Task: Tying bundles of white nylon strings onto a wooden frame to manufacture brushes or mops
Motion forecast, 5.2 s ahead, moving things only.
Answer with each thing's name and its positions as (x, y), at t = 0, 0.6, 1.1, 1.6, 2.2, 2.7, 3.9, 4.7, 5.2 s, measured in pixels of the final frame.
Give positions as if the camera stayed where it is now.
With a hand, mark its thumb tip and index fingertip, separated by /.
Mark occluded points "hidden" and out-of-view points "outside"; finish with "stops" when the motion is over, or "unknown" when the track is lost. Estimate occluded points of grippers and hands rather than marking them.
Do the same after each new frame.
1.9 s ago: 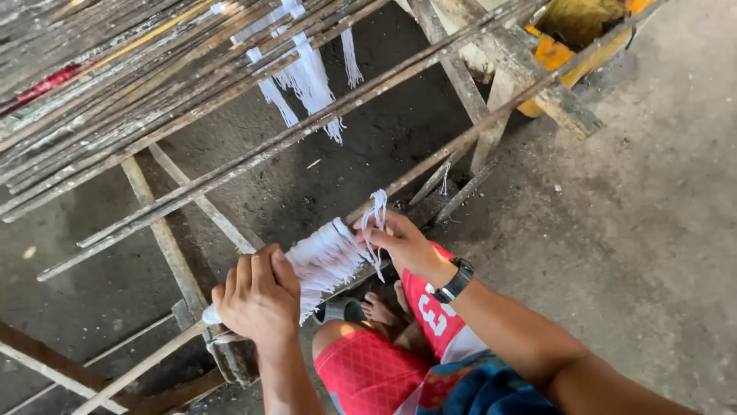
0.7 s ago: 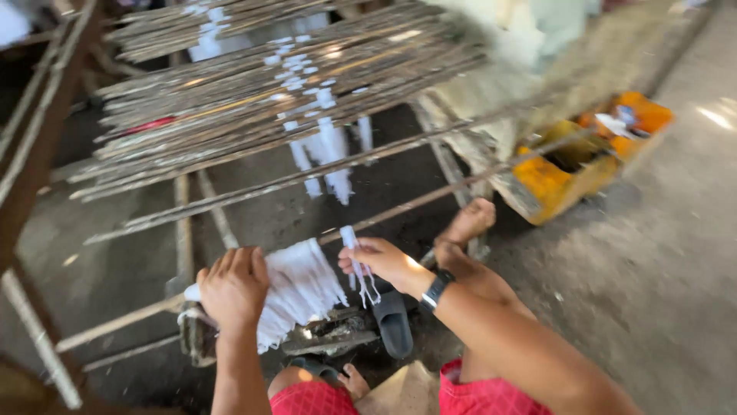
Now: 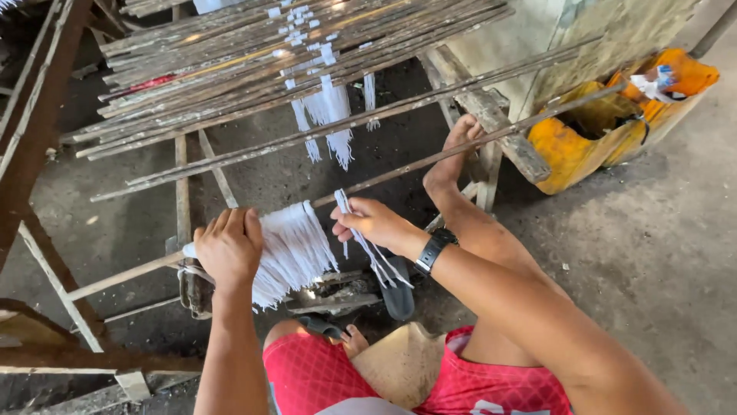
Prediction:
small bunch of white strings: (355, 231) (361, 236) (357, 198) (380, 223) (369, 224) (369, 223) (367, 223) (370, 230) (369, 221)
left hand: (250, 212)/(248, 222) (258, 208)/(259, 215) (350, 226)/(350, 211) (377, 236)/(367, 230) (376, 249)/(372, 251) (381, 267)/(373, 265) (374, 269)/(375, 272) (379, 315)/(375, 314) (320, 264)/(336, 261)
right hand: (338, 215)/(334, 217) (358, 225)/(351, 219) (348, 217)/(348, 207) (387, 223)/(377, 222) (374, 236)/(372, 231) (374, 241)/(374, 243) (374, 260)/(375, 256) (377, 259)/(379, 258) (388, 256)/(387, 251)

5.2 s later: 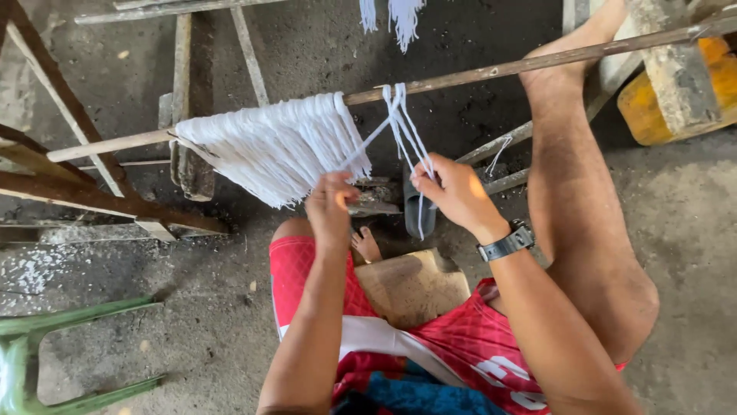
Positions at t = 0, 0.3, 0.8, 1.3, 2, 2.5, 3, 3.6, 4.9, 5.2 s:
small bunch of white strings: (403, 136) (406, 151) (403, 145) (409, 143) (412, 145) (409, 151) (490, 125) (476, 131) (455, 103) (425, 134)
left hand: (330, 175)/(350, 177) (396, 213)/(407, 220) (380, 166)/(384, 168) (376, 174)/(385, 174) (416, 210)/(424, 215) (391, 146)/(393, 147) (426, 154)/(436, 147) (442, 147)/(431, 128) (397, 141)/(380, 118) (404, 151)/(402, 153)
right hand: (415, 186)/(416, 179) (411, 201)/(402, 184) (409, 178)/(411, 184) (411, 173)/(415, 180) (424, 168)/(417, 169) (426, 162)/(415, 170) (492, 127)/(492, 133) (475, 129)/(471, 132) (474, 139)/(470, 131) (415, 168)/(411, 148)

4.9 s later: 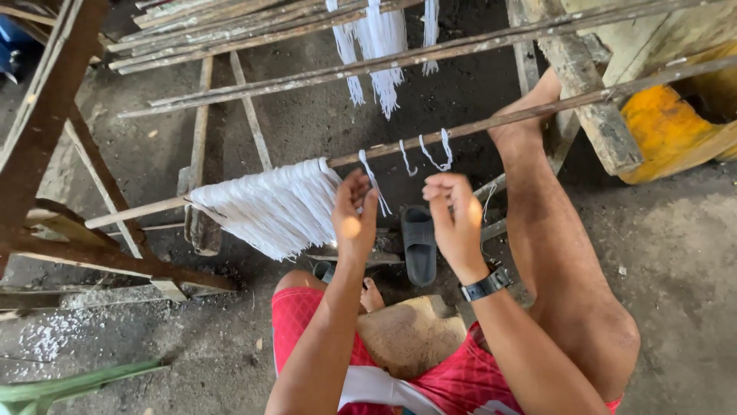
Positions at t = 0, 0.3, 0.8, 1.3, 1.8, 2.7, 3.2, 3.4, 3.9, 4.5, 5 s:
small bunch of white strings: (415, 159) (394, 185) (384, 181) (383, 188) (382, 184) (393, 202) (394, 199) (387, 190) stops
left hand: (374, 192)/(359, 174) (380, 200)/(379, 202) (383, 219)/(387, 222) (358, 205)/(366, 206) (372, 212)/(380, 212) (423, 302)/(414, 304) (381, 236)/(385, 240) (330, 237)/(340, 237) (379, 226)/(381, 221) (370, 233)/(375, 235) (350, 209)/(357, 211)
right hand: (434, 187)/(430, 181) (389, 214)/(385, 198) (382, 223)/(386, 225) (401, 214)/(403, 197) (386, 221)/(383, 223) (382, 222)/(378, 220) (394, 227)/(394, 221) (401, 217)/(401, 217) (385, 228)/(385, 233) (387, 222)/(384, 222) (413, 198)/(402, 202)

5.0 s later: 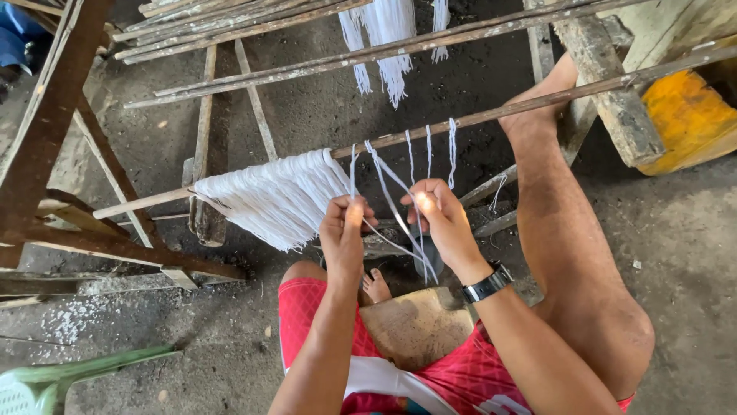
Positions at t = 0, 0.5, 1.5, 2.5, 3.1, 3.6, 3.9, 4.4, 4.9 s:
small bunch of white strings: (394, 187) (399, 181) (405, 161) (402, 167) (407, 160) (409, 169) (408, 165) (411, 170) (412, 170)
left hand: (355, 201)/(361, 204) (364, 218)/(355, 210) (359, 184)/(368, 188) (415, 210)/(407, 214) (386, 192)/(391, 191) (389, 194)/(394, 191) (389, 193)/(394, 188) (391, 190)/(397, 189) (392, 198)/(398, 195)
right hand: (419, 190)/(408, 194) (415, 205)/(402, 208) (443, 181)/(430, 184) (419, 191)/(401, 192) (414, 190)/(404, 196) (435, 173)/(438, 142) (424, 160)/(417, 148) (427, 165)/(412, 151) (414, 176)/(409, 152)

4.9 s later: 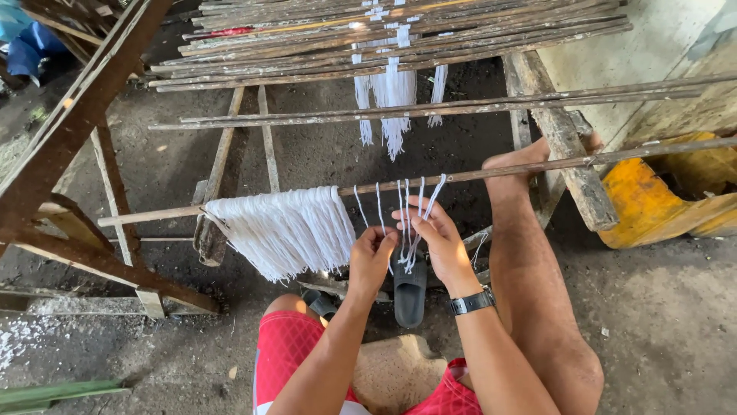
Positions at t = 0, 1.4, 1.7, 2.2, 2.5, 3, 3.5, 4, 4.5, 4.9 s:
small bunch of white strings: (410, 214) (511, 197) stops
small bunch of white strings: hidden hidden (345, 225) (369, 237) (383, 228) (392, 223) (391, 229) (393, 232) (384, 194) (388, 194)
left hand: (391, 237)/(396, 235) (369, 246)/(377, 236) (331, 244)/(338, 228) (349, 225)/(355, 214) (341, 223)/(326, 202) (358, 237)/(364, 239) (361, 273)/(364, 274) (399, 260)/(393, 258) (355, 209)/(362, 210) (366, 206)/(371, 209)
right hand: (414, 218)/(411, 197) (375, 220)/(365, 206) (343, 216)/(348, 205) (370, 228)/(368, 213) (387, 211)/(383, 209) (386, 221)/(386, 219) (391, 227)/(388, 219) (403, 217)/(393, 216) (414, 209)/(406, 212) (419, 205)/(413, 206)

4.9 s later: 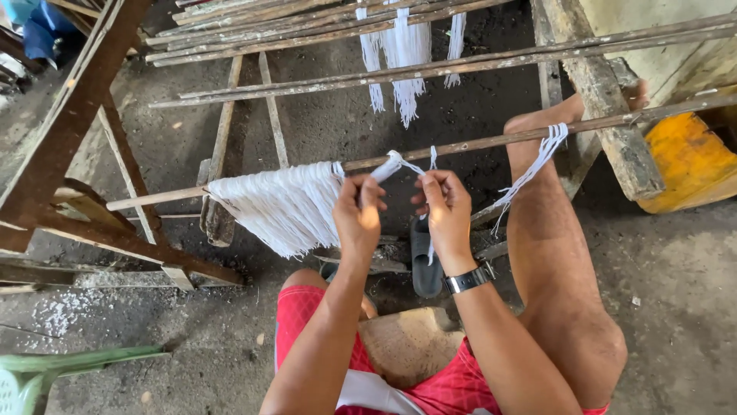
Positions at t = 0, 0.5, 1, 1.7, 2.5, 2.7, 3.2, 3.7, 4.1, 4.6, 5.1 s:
small bunch of white strings: (394, 167) (396, 212) (390, 191) (395, 200) (387, 168) (386, 164) (397, 202) (398, 212) (392, 207) (394, 210) (396, 202)
left hand: (370, 182)/(377, 184) (387, 205)/(388, 208) (390, 206)/(385, 204) (395, 255)/(389, 267) (352, 198)/(366, 199) (339, 189)/(357, 195) (374, 224)/(376, 231) (399, 228)/(402, 222) (399, 244)/(399, 241) (391, 239)/(400, 240) (384, 241)/(390, 240)
right hand: (429, 178)/(422, 179) (400, 184)/(402, 181) (398, 193)/(398, 194) (383, 202)/(380, 203) (423, 183)/(408, 186) (422, 182)/(406, 187) (400, 203)/(390, 200) (401, 214)/(402, 211) (398, 223)/(398, 218) (401, 222)/(392, 216) (407, 226)/(407, 223)

